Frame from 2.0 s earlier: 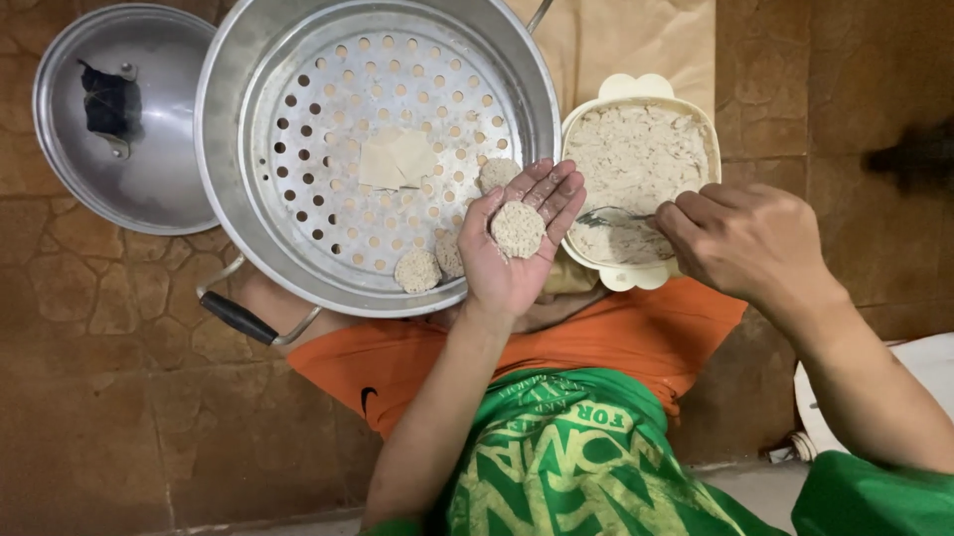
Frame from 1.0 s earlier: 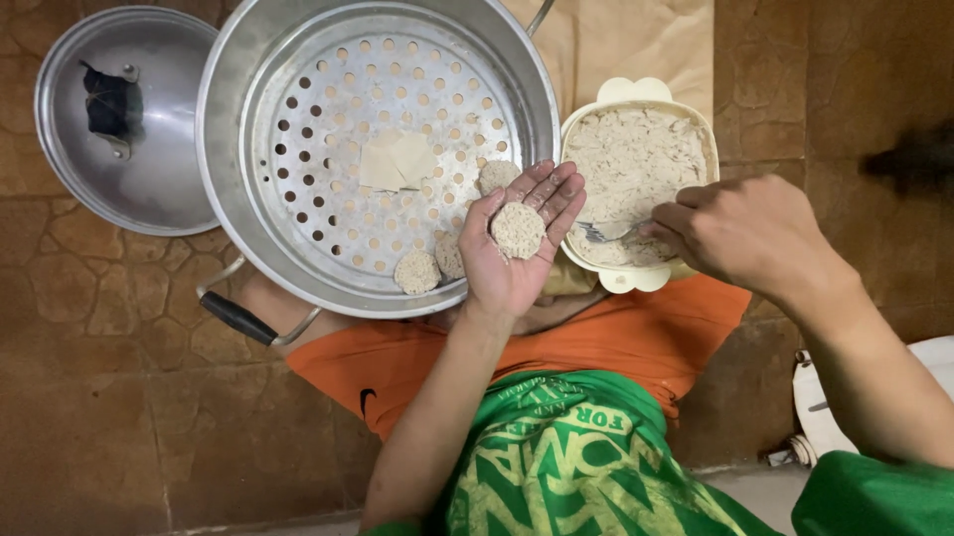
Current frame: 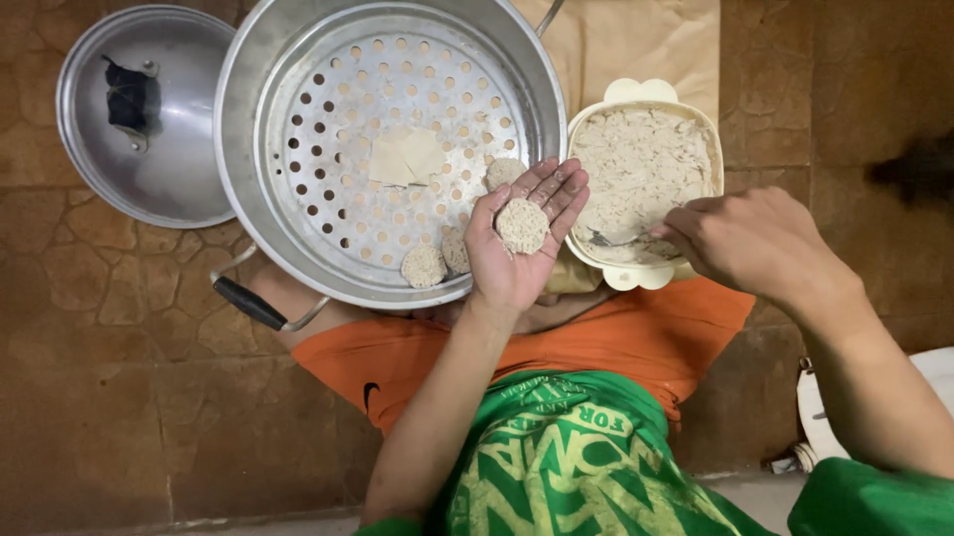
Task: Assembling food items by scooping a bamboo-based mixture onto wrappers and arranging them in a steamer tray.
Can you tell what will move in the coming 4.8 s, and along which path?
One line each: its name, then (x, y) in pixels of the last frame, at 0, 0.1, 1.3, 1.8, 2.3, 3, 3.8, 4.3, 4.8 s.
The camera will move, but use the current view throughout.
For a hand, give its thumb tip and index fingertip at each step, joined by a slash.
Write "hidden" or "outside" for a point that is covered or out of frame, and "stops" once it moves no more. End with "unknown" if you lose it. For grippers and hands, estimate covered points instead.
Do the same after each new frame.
metal fork: (653, 232) (656, 232) (637, 205) (633, 204) (637, 203) (643, 209) (666, 199) (607, 240) (622, 240)
round filled dumpling: (522, 225) (523, 226) (521, 229) (520, 228) (516, 228) (508, 225) (510, 224) (533, 241) (536, 249)
left hand: (505, 188)/(553, 163) (505, 188)/(552, 163) (505, 192)/(552, 165) (502, 190)/(549, 165) (495, 189)/(543, 162) (475, 187)/(526, 155) (480, 186)/(529, 155) (519, 200)/(571, 167) (526, 208)/(574, 178)
right hand: (671, 234)/(691, 232) (674, 227)/(694, 225) (649, 202)/(686, 201) (646, 201)/(679, 202) (651, 207)/(684, 205) (652, 199)/(679, 213) (687, 198)/(691, 196) (667, 264)/(613, 232) (682, 260)/(634, 234)

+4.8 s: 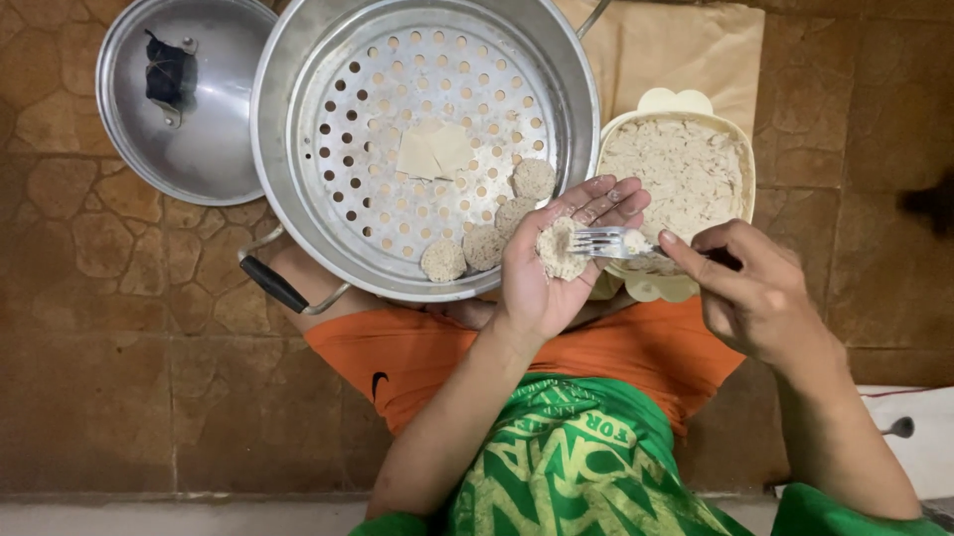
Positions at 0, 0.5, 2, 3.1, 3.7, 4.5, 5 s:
metal fork: (650, 247) (651, 259) (661, 272) (667, 263) stops
left hand: (558, 208)/(609, 181) (570, 215)/(613, 181) (564, 210)/(612, 182) (564, 215)/(618, 183) (565, 217)/(620, 185) (571, 217)/(628, 190) (544, 197)/(613, 188)
right hand: (710, 272)/(663, 242) (707, 275)/(664, 249) (734, 284)/(683, 263) (749, 274)/(688, 254) (762, 266)/(692, 248) (745, 287)/(692, 263) (753, 284)/(695, 257)

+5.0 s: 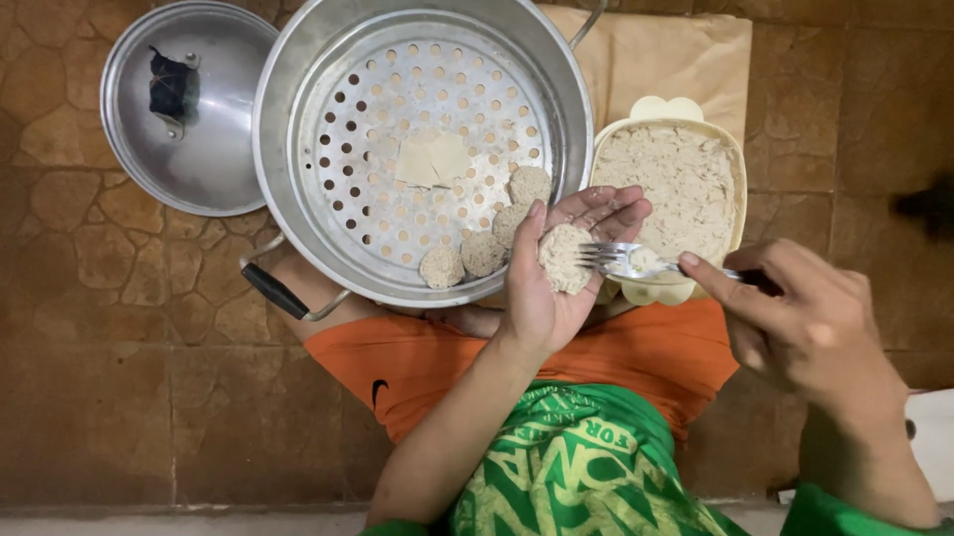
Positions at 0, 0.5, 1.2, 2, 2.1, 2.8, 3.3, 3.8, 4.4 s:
metal fork: (665, 266) (663, 265) (665, 277) (655, 275) (641, 277) (639, 277) (657, 268) (669, 280) (659, 284)
left hand: (539, 202)/(607, 192) (546, 209)/(591, 184) (549, 215)/(596, 186) (559, 223)/(610, 193) (564, 222)/(613, 196) (560, 224)/(617, 198) (547, 208)/(601, 180) stops
right hand: (746, 286)/(689, 260) (737, 278)/(683, 258) (738, 287)/(687, 270) (724, 284)/(674, 269) (706, 307)/(659, 274) (710, 299)/(662, 270) (729, 281)/(676, 258) (746, 286)/(693, 271) (729, 303)/(677, 277)

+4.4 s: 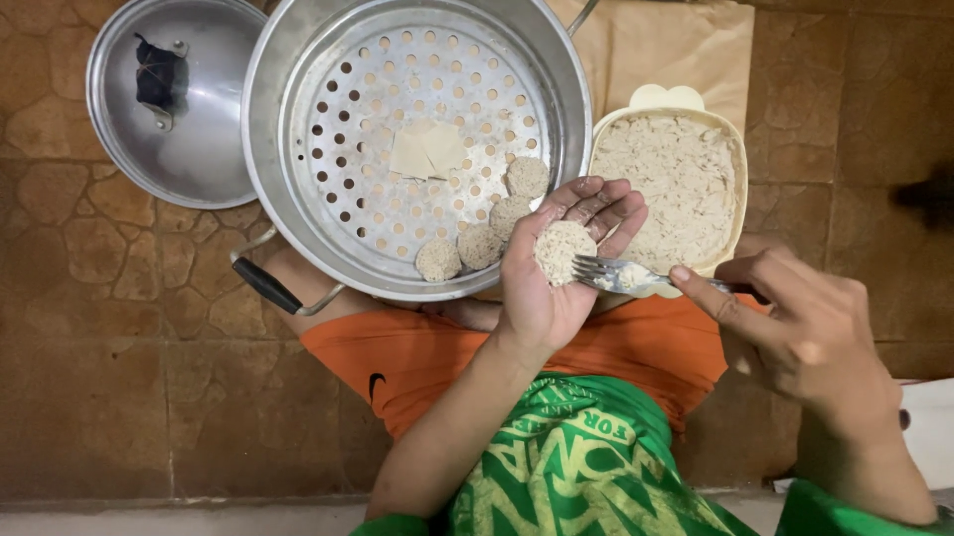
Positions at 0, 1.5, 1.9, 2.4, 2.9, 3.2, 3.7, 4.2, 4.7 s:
metal fork: (662, 280) (643, 281) (636, 272) (635, 268) (665, 263) (668, 271) (665, 270) (675, 262) (703, 239)
round filled dumpling: (565, 252) (566, 252) (574, 253) (571, 257) (568, 251) (562, 249) (558, 252) (561, 251) (537, 228)
left hand: (552, 206)/(597, 181) (551, 207)/(599, 185) (560, 210)/(607, 189) (551, 213)/(606, 192) (547, 205)/(607, 174) (549, 207)/(601, 180) (549, 218)/(605, 183) (550, 214)/(610, 179) (525, 199)/(567, 165)
right hand: (733, 300)/(680, 273) (707, 298)/(658, 275) (713, 296)/(659, 264) (713, 284)/(656, 261) (743, 279)/(686, 258) (741, 291)/(686, 265) (737, 287)/(683, 261) (752, 273)/(693, 251) (751, 234)/(753, 239)

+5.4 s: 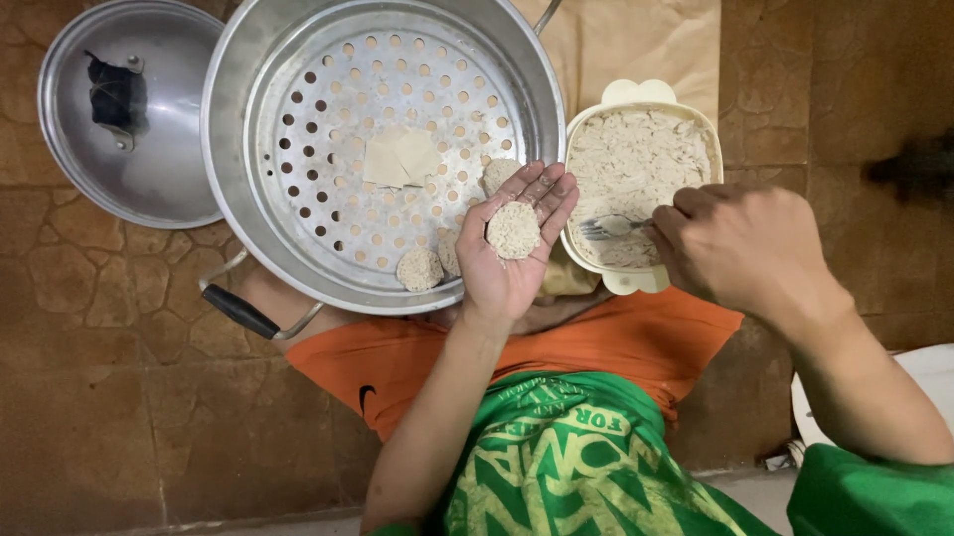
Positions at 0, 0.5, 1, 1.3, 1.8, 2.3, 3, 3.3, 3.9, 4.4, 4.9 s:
metal fork: (644, 223) (639, 220) (644, 226) (644, 229) (649, 225) (663, 208) (647, 222) (644, 236) (664, 206) (677, 184) (673, 190)
right hand: (668, 228)/(688, 217) (675, 226)/(682, 214) (675, 230)/(673, 221) (678, 234)/(667, 223) (682, 231)/(673, 219) (698, 205)/(696, 187) (661, 221)/(678, 206) (669, 231)/(671, 211) (687, 200)/(690, 186) (707, 177)/(726, 180) (699, 175)/(720, 186)

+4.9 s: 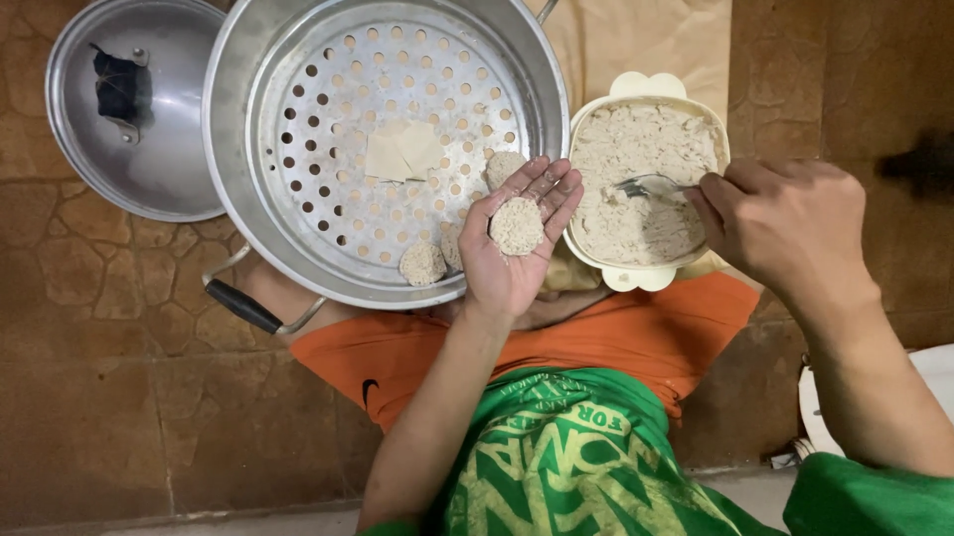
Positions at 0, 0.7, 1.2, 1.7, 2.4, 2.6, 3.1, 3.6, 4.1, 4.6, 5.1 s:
metal fork: (677, 188) (670, 195) (634, 209) (640, 209) (668, 219) (669, 231) (656, 234) (650, 234) (645, 225) stops
right hand: (703, 172)/(725, 183) (697, 182)/(719, 193) (666, 207)/(666, 201) (661, 200)/(682, 203) (694, 205)/(717, 209) (694, 220)/(723, 225) (679, 231)/(706, 227) (674, 224)/(695, 226) (674, 216)/(685, 221) (659, 216)/(672, 213) (668, 210)/(678, 210)

